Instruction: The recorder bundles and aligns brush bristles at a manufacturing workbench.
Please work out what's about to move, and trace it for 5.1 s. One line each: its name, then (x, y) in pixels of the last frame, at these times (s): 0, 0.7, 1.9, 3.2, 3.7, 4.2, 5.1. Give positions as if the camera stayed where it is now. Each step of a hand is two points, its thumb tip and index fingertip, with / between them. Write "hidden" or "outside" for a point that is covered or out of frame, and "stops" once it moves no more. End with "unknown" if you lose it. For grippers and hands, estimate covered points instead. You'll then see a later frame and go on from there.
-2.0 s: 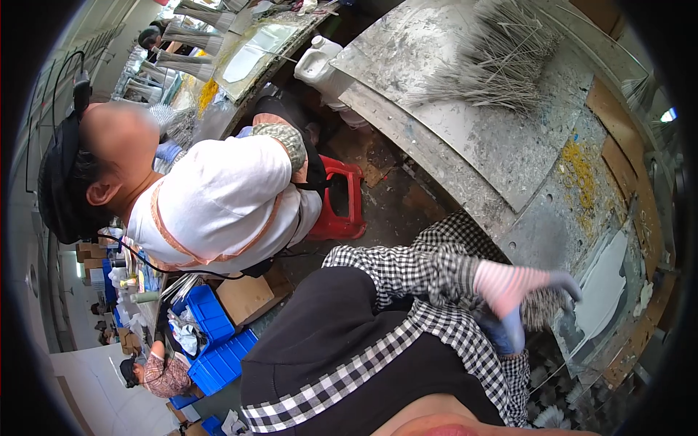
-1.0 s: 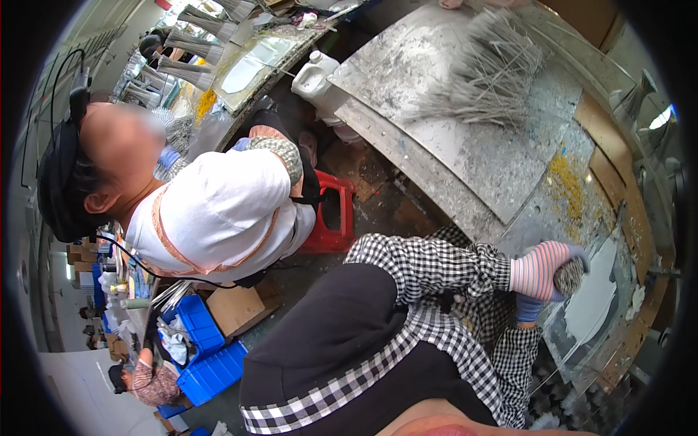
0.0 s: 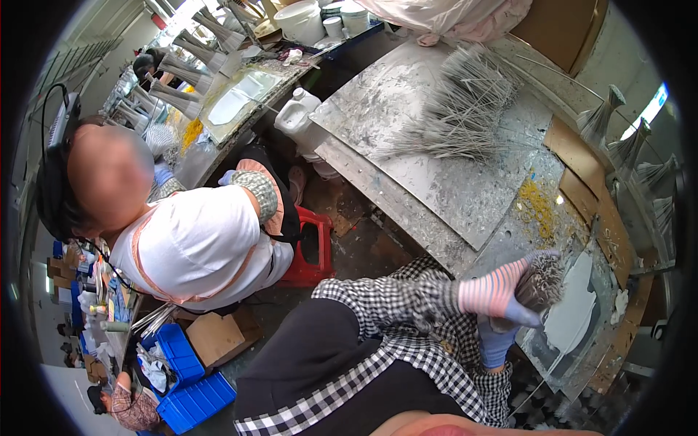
bundle of gray bristles: (537, 283) (540, 318) (496, 316) (510, 232) (533, 280) (533, 271) hidden
left hand: (539, 314)/(553, 259) (500, 334)/(557, 274) (519, 343)/(559, 311) (537, 245)/(535, 238) (558, 306)/(562, 292) (555, 285)/(557, 273) (534, 292)/(543, 284)
right hand: (480, 321)/(503, 301) (485, 336)/(501, 323) (480, 323)/(505, 291) (486, 270)/(517, 236) (493, 303)/(518, 262) (501, 266)/(517, 254) (499, 277)/(530, 254)

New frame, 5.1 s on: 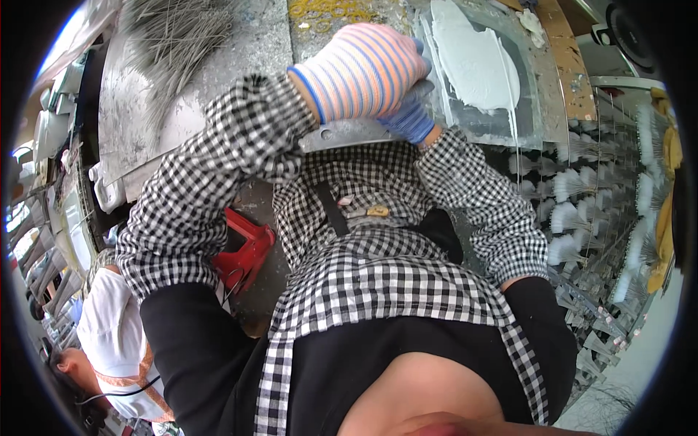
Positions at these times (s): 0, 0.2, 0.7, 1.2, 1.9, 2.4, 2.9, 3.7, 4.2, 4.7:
left hand: (402, 86)/(405, 69) (417, 92)/(420, 72) (280, 94)/(262, 66) (273, 99)/(257, 78) unknown
right hand: (350, 108)/(360, 55) (354, 121)/(366, 60) (368, 99)/(353, 83) (365, 82)/(365, 71) (363, 79)/(366, 73) (364, 82)/(364, 73) (364, 79)/(364, 68) (363, 78)/(365, 67) (374, 95)/(369, 78) (352, 103)/(354, 68)

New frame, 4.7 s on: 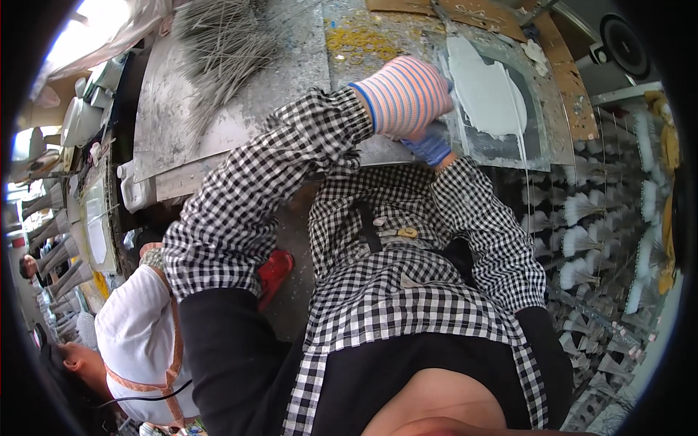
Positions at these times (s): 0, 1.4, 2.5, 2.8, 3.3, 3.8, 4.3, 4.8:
left hand: (413, 130)/(430, 107) (550, 110)/(551, 101) (527, 120)/(528, 108) (528, 119)/(530, 107) (533, 122)/(537, 109) (536, 120)/(538, 110) (548, 133)/(591, 113) (462, 106)/(456, 72)
right hand: (381, 131)/(383, 97) (486, 109)/(490, 82) (484, 128)/(495, 99) (488, 139)/(501, 109) (487, 147)/(506, 118) (494, 163)/(519, 139) (476, 124)/(498, 102) (425, 92)/(428, 49)

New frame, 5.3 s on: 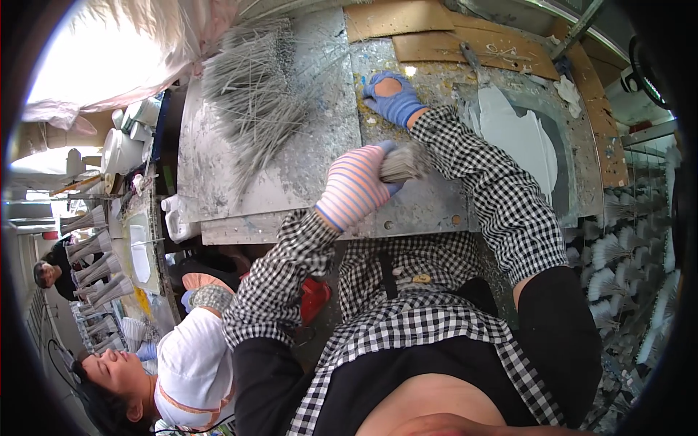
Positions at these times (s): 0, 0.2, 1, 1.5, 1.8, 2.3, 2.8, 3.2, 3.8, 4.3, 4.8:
bundle of gray bristles: (397, 165) (326, 134) (381, 168) (390, 206) (376, 206) (300, 253) (327, 270) (330, 267) (334, 266) (338, 271) (325, 247)
yellow rubber band: hidden (364, 92) (366, 168) (431, 206) (373, 199) hidden hidden hidden hidden hidden (288, 232)
yellow rubber band: hidden hidden hidden hidden (400, 153) (299, 258) hidden hidden hidden hidden (292, 234)
left hand: (395, 180)/(393, 160) (363, 143)/(355, 130) (398, 186)/(391, 160) (396, 215)/(394, 196) (407, 216)/(403, 208) (349, 254)/(338, 243) (313, 266)/(329, 258) (318, 264)/(333, 258) (318, 264)/(330, 257) (305, 267)/(324, 257) (311, 241)/(320, 220)
right hand: (367, 99)/(367, 91) (370, 97)/(370, 90) (369, 171)/(356, 102) (375, 181)/(368, 152) (391, 168)/(368, 149) (316, 255)/(300, 223) (382, 204)/(385, 200) (383, 210)/(384, 204) unknown

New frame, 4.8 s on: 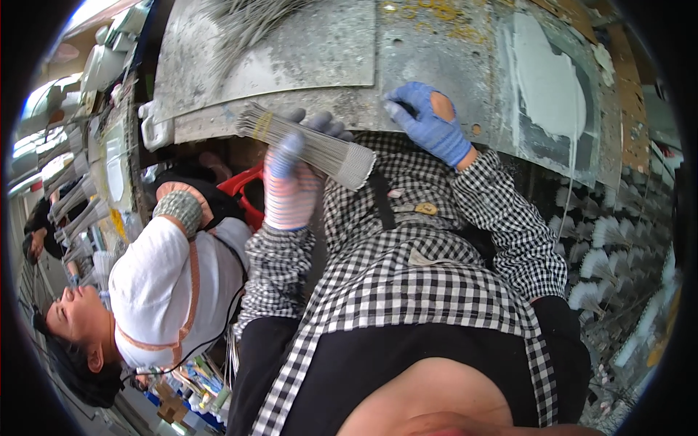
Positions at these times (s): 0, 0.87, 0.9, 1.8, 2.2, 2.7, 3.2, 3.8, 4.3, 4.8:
bundle of gray bristles: (309, 146) (558, 88) (557, 87) hidden hidden hidden hidden (537, 122) (388, 151) (404, 165)
yellow rubber band: (262, 124) hidden hidden hidden hidden hidden hidden (544, 141) hidden hidden
yellow rubber band: (266, 126) hidden hidden hidden hidden hidden hidden (543, 137) hidden hidden
left hand: (290, 135)/(306, 113) (632, 110)/(636, 85) (632, 105)/(635, 82) (583, 110)/(587, 95) (574, 117)/(576, 96) (576, 117)/(581, 103) (582, 125)/(582, 103) (495, 81)/(505, 113) (423, 174)/(418, 135) (433, 185)/(429, 162)
right hand: (390, 107)/(392, 99) (549, 74)/(550, 66) (545, 70)/(546, 63) (518, 87)/(543, 62) (517, 102)/(540, 80) (519, 116)/(540, 99) (523, 112)/(542, 97) (508, 99)/(522, 80) (459, 187)/(456, 163) (446, 191)/(446, 171)

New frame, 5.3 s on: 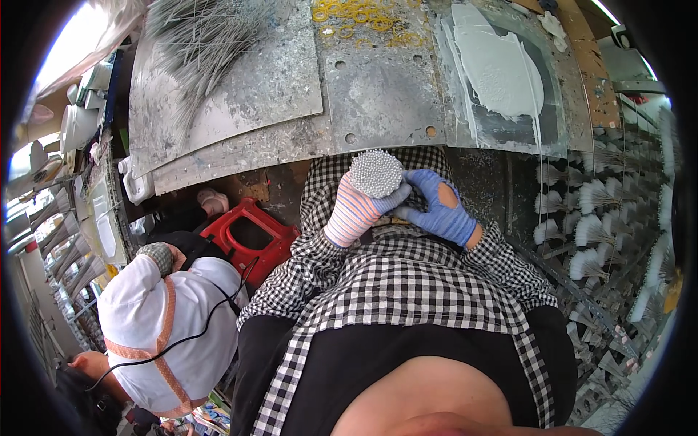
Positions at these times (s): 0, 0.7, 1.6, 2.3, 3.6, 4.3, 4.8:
bundle of gray bristles: (376, 174) (399, 151) (299, 209) (306, 208) (295, 207) (283, 207) (301, 168)
yellow rubber band: hidden (430, 189) hidden hidden hidden (244, 198) (266, 139)
yellow rubber band: hidden hidden hidden hidden hidden (247, 199) (268, 142)
left hand: (409, 194)/(400, 167) (424, 170)/(457, 153) (301, 213)/(294, 197) (283, 213)/(290, 197) (269, 214)/(278, 200) (274, 208)/(276, 182) (322, 174)/(295, 137)
right hand: (401, 207)/(401, 177) (425, 199)/(420, 205) (358, 128)/(362, 124) (357, 134)/(362, 128) (356, 136)/(361, 131) (355, 138)/(360, 132) (356, 176)/(356, 162)

